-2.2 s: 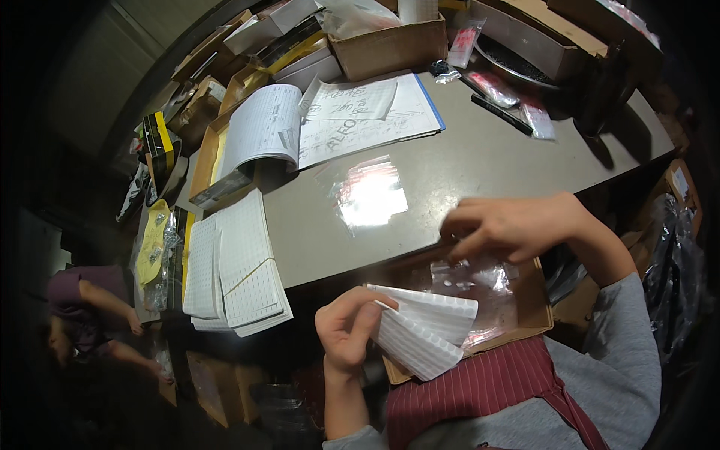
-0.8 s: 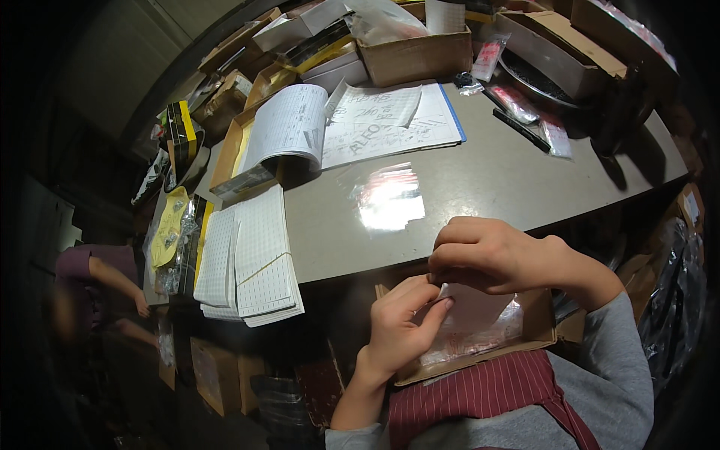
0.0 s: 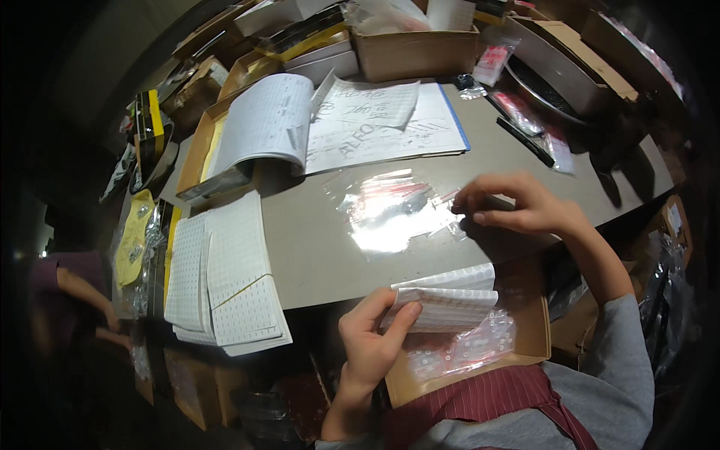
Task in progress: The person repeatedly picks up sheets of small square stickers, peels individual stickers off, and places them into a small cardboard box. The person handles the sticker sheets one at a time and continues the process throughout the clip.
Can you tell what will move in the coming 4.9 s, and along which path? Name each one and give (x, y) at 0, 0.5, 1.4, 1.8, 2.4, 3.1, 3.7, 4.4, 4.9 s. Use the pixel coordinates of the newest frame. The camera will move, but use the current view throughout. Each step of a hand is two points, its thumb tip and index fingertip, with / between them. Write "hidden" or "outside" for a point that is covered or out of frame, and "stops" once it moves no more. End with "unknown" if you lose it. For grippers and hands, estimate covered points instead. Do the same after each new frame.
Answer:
white sticker sheet: (447, 299) (450, 299) (465, 301) (471, 303) (476, 323) (469, 312) (449, 306) (448, 311) (445, 305)
left hand: (415, 306)/(406, 305) (413, 314)/(410, 307) (428, 329)/(425, 320) (429, 330)/(434, 316) (442, 332)/(452, 314) (424, 340)/(440, 320) (418, 307)/(413, 292) (426, 316)/(424, 294) (429, 300)/(427, 287)
right hand: (482, 222)/(464, 204) (466, 207)/(468, 190) (488, 282)/(491, 264) (494, 302)/(472, 279) (481, 304)/(479, 288) (491, 299)/(485, 288) (480, 292)/(482, 274) (473, 292)/(464, 277) (469, 300)/(456, 280)

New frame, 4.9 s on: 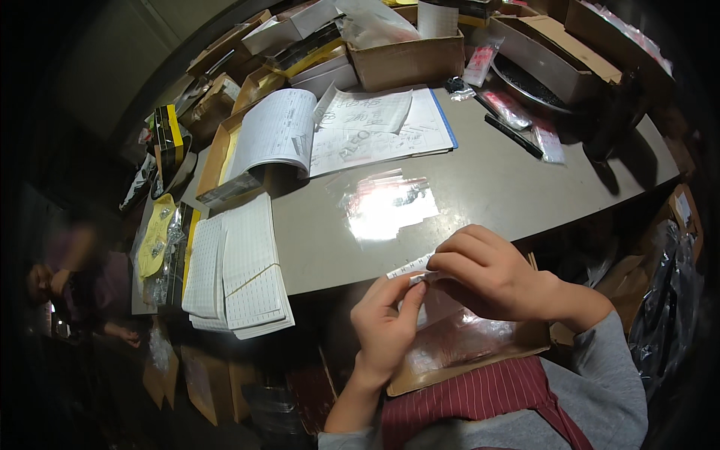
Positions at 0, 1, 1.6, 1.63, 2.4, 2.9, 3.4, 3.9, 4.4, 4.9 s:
white sticker sheet: (433, 290) (441, 267) (432, 294) (433, 295) (433, 296) (421, 287) (419, 278) stops
small clear zip bag: hidden (418, 163) (470, 205) (471, 206) (471, 278) hidden hidden hidden hidden hidden
left hand: (419, 286)/(417, 274) (412, 270)/(409, 266) (392, 298)/(393, 290) (392, 300)/(393, 290) (402, 315)/(415, 300) (396, 294)/(398, 281) (388, 279)/(386, 269) stops
right hand: (457, 285)/(441, 265) (423, 166)/(412, 137) (484, 210)/(486, 200) (483, 209)/(487, 198) (484, 271)/(456, 252) (463, 259)/(436, 249) (429, 201)/(434, 190) (422, 196)/(419, 185) (420, 208)/(408, 188) (437, 184)/(421, 159)

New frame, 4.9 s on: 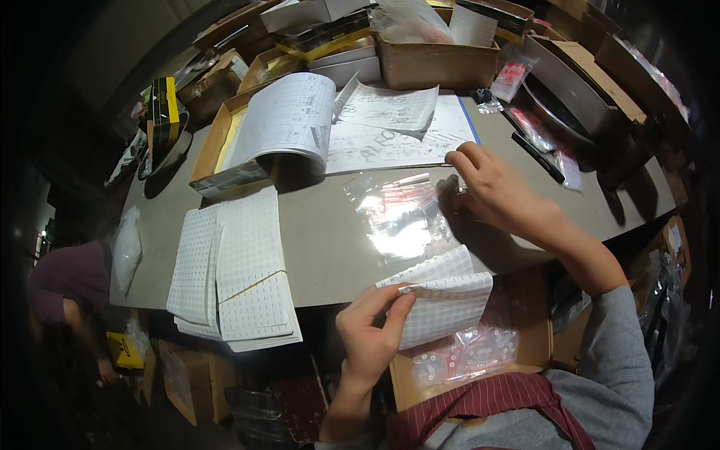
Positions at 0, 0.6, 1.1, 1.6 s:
small clear zip bag: (454, 197) (511, 214) (506, 208) (508, 245)
right hand: (461, 197)/(449, 169) (477, 296)/(466, 280) (509, 220)/(513, 209) (515, 234)/(522, 223)

